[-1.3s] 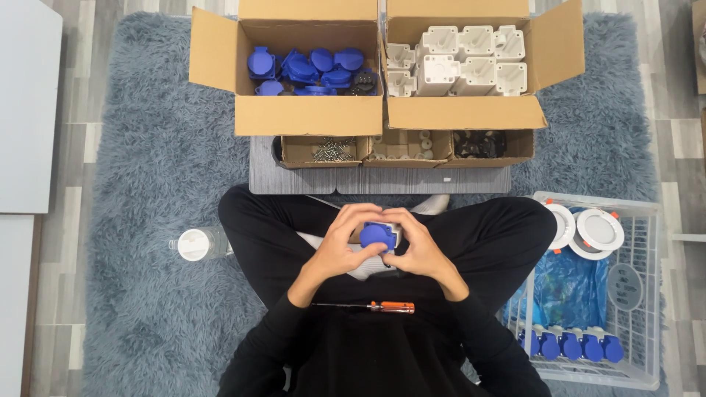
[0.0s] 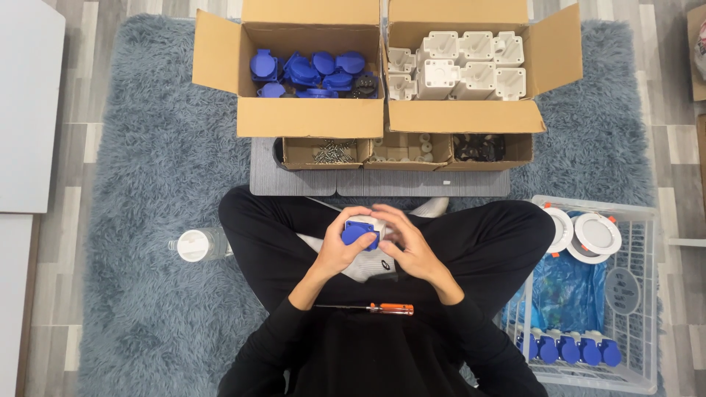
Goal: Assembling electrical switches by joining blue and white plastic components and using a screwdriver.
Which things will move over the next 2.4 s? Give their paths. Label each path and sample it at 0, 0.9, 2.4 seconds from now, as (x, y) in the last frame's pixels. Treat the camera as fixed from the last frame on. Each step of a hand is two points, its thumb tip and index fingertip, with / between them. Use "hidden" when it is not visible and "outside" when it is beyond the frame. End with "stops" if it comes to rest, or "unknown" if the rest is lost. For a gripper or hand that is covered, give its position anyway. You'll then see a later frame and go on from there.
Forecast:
left hand: (377, 239)/(372, 214) (367, 226)/(363, 210) (366, 224)/(364, 210)
right hand: (378, 241)/(372, 213) (399, 161)/(396, 148) (403, 169)/(406, 153)

